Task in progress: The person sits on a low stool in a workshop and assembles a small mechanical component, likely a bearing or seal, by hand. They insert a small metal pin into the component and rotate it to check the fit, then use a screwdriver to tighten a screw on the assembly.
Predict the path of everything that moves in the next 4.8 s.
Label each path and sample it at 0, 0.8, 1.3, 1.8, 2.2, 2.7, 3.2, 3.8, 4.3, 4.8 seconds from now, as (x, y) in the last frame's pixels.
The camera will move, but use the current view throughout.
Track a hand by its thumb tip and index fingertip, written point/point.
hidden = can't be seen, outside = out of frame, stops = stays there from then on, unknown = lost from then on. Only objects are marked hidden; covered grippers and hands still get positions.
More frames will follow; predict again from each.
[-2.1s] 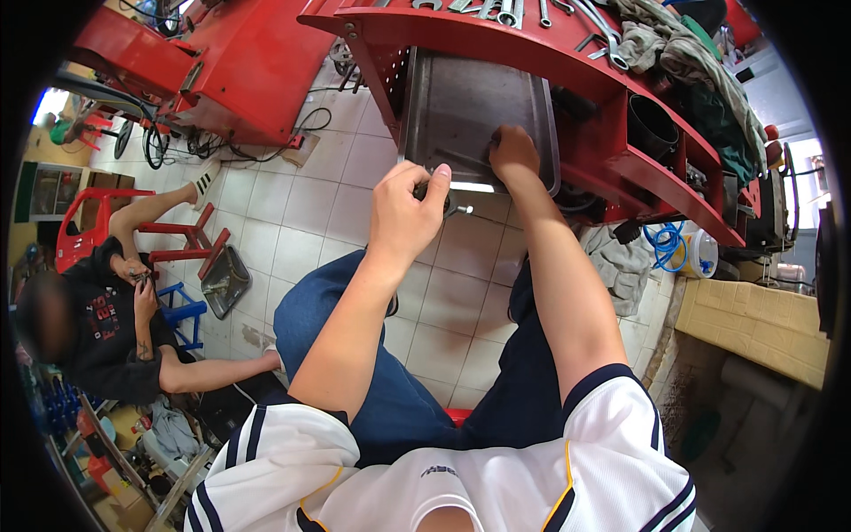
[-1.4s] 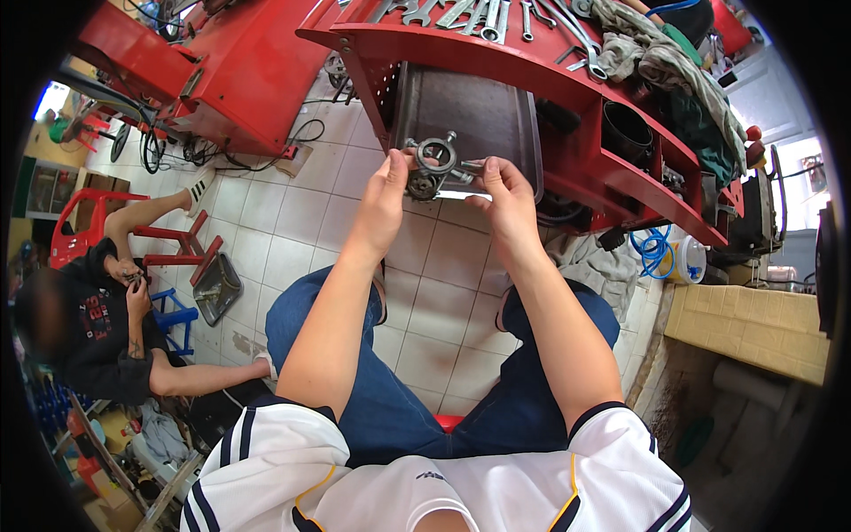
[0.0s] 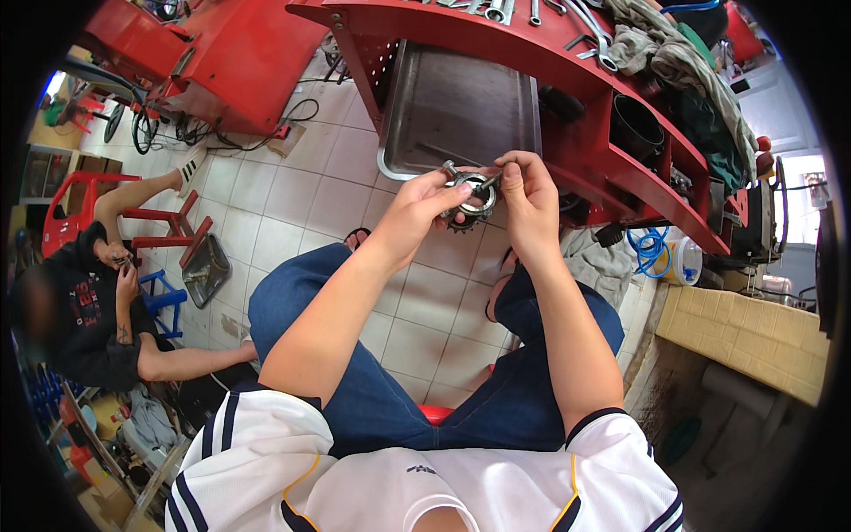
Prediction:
metal ring puller with radial bolts: (472, 197) (429, 169) (420, 166) (428, 169) (428, 170) (426, 174) (412, 168) (426, 171) (425, 171) (436, 179)
small silver bolt: (494, 172) (470, 176) (458, 183) (466, 183) (471, 183) (470, 184) (464, 182) (468, 185) (476, 186) (479, 191)
left hand: (467, 187)/(477, 185) (432, 166)/(429, 150) (430, 159)/(424, 147) (440, 163)/(429, 147) (454, 176)/(431, 150) (460, 186)/(423, 151) (448, 175)/(414, 147) (461, 186)/(423, 148) (459, 186)/(421, 147) (470, 198)/(434, 152)
right hand: (509, 160)/(496, 161) (483, 183)/(491, 173) (468, 194)/(477, 186) (485, 175)/(486, 199) (489, 170)/(485, 208) (491, 172)/(476, 200) (471, 187)/(476, 179) (481, 183)/(475, 194) (476, 191)/(480, 183) (492, 174)/(491, 223)

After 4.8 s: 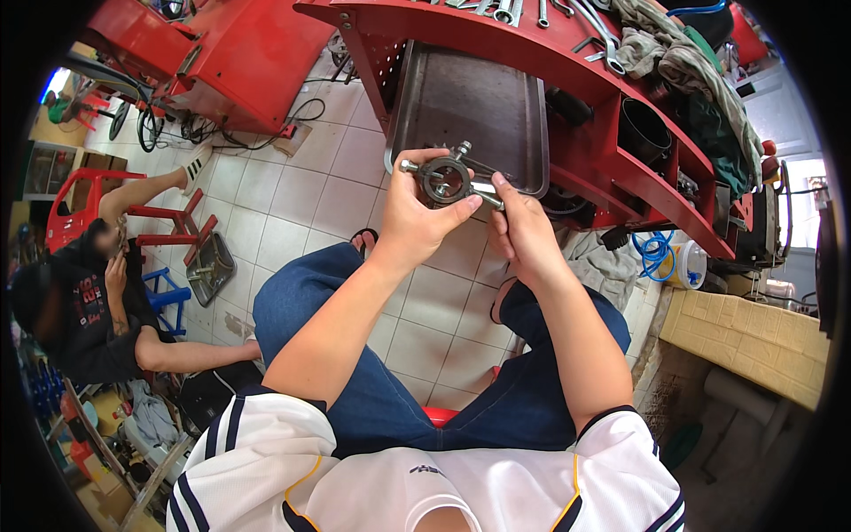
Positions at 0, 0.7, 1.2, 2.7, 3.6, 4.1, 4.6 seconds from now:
left hand: (479, 200)/(443, 153) (468, 185)/(433, 149) (452, 187)/(451, 155) (450, 178)/(450, 156) (442, 178)/(447, 160) (427, 172)/(440, 159) (408, 158)/(448, 155)
right hand: (500, 177)/(498, 225) (482, 195)/(488, 188) (484, 190)/(491, 188) (488, 207)/(488, 157) (480, 211)/(480, 161) (483, 213)/(489, 167) (482, 191)/(503, 147)

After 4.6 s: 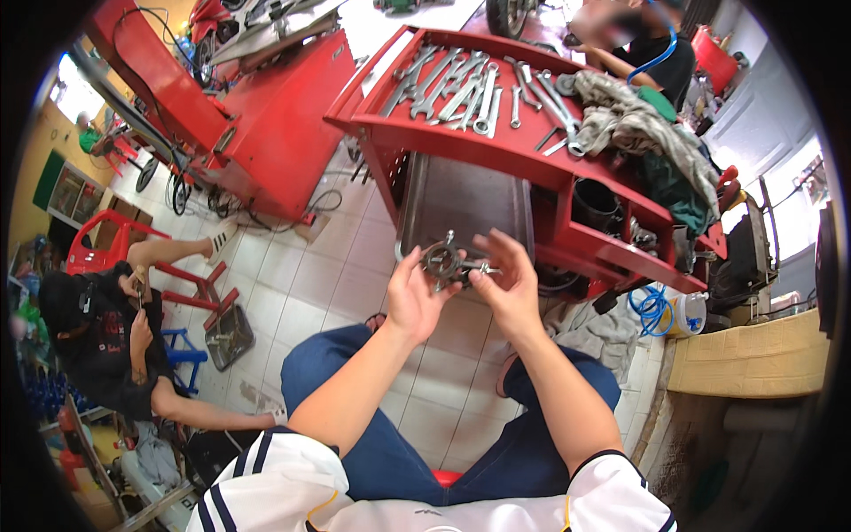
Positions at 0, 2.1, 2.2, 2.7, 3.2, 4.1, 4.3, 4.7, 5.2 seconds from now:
metal ring puller with radial bolts: (443, 262) (467, 271) (471, 271) (479, 278) (473, 274) (469, 276) stops
left hand: (413, 250)/(445, 247) (446, 262)/(456, 256) (434, 260)/(459, 258) (435, 262)/(464, 263) (431, 260)/(460, 261) (440, 258)/(460, 258) (447, 260)/(464, 262) (437, 255)/(457, 260) (437, 255)/(462, 262)
right hand: (472, 274)/(488, 236) (495, 251)/(504, 232) (493, 254)/(507, 234) (497, 252)/(510, 234) (510, 246)/(509, 234) (504, 265)/(505, 269) (506, 258)/(508, 290) (497, 277)/(500, 273) (499, 271)/(501, 279)

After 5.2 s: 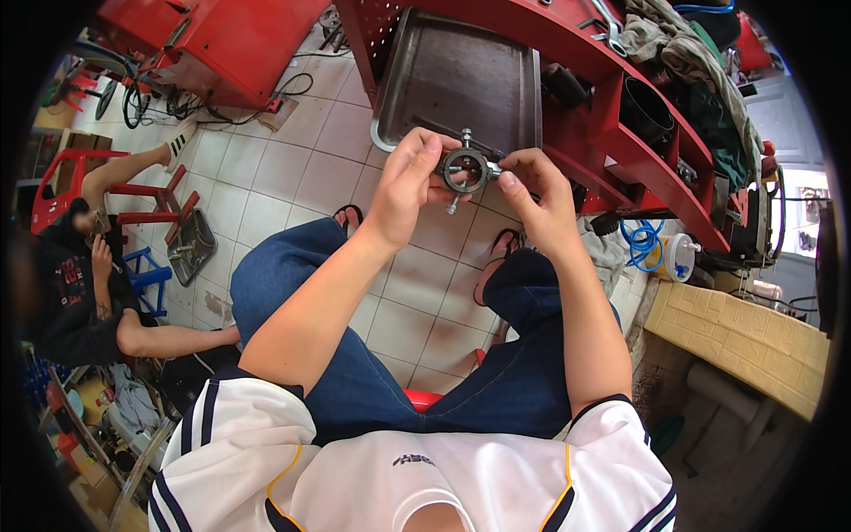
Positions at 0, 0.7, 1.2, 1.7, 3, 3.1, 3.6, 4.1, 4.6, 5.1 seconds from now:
metal ring puller with radial bolts: (464, 170) (465, 172) (463, 167) (455, 149) (460, 151) stops
left hand: (428, 133)/(459, 146) (434, 135)/(457, 148) (427, 133)/(454, 145) (420, 133)/(442, 130) (458, 166)/(445, 135) stops
right hand: (507, 163)/(505, 174) (509, 162)/(501, 180) (514, 157)/(501, 182) (452, 192)/(458, 196) (467, 182)/(458, 181) (468, 182)/(459, 181) (478, 176)/(465, 183) (480, 176)/(463, 184) (479, 176)/(463, 185) (470, 181)/(458, 191)

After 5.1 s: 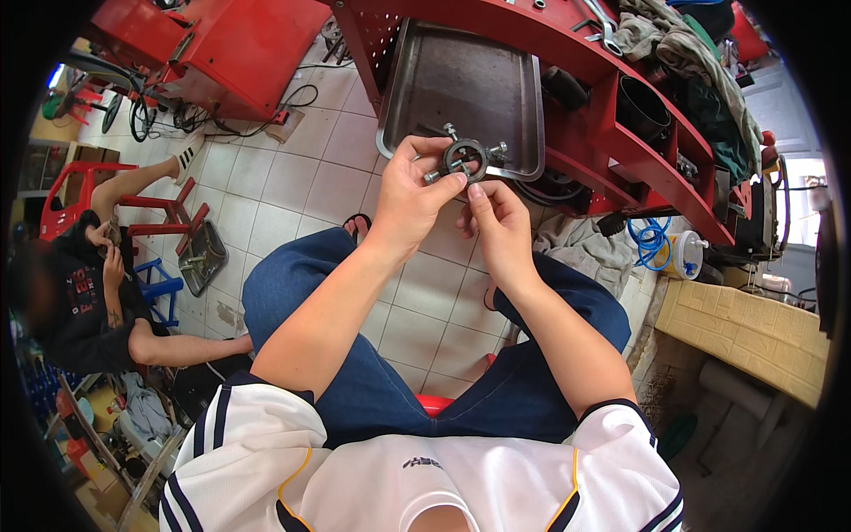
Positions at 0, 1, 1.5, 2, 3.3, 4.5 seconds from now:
left hand: (463, 177)/(450, 145) (462, 184)/(456, 156) (456, 169)/(453, 149) (411, 152)/(444, 137) (434, 166)/(432, 118) (450, 175)/(426, 116)
right hand: (474, 186)/(463, 196) (505, 166)/(494, 169) (518, 155)/(503, 158) (464, 183)/(445, 199) (502, 174)/(491, 179) (494, 168)/(483, 174)

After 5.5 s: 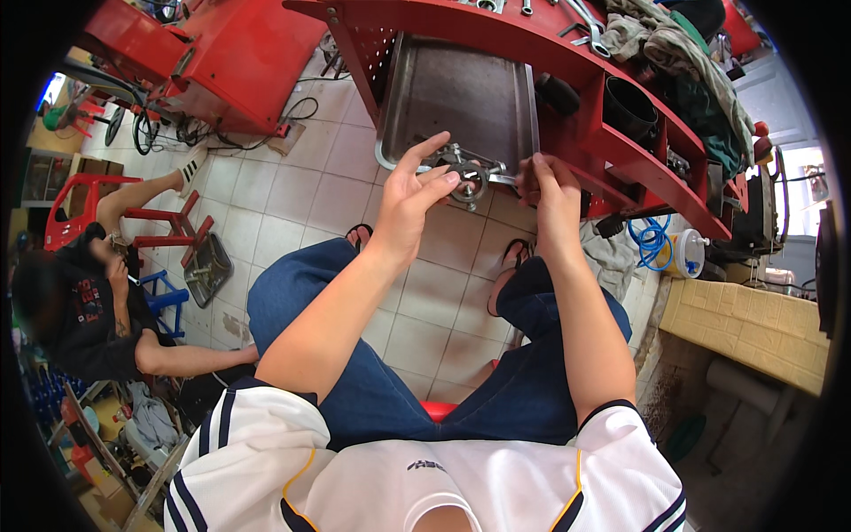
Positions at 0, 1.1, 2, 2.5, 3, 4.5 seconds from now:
metal ring puller with radial bolts: (467, 182) (471, 228) stops
left hand: (457, 179)/(446, 139) (464, 224)/(462, 198) (464, 210)/(464, 196) (466, 201)/(465, 195) stops
right hand: (540, 153)/(520, 165) (474, 191)/(469, 189) (469, 188)/(475, 196) (481, 193)/(471, 192) (470, 188)/(480, 203) (477, 184)/(477, 203)

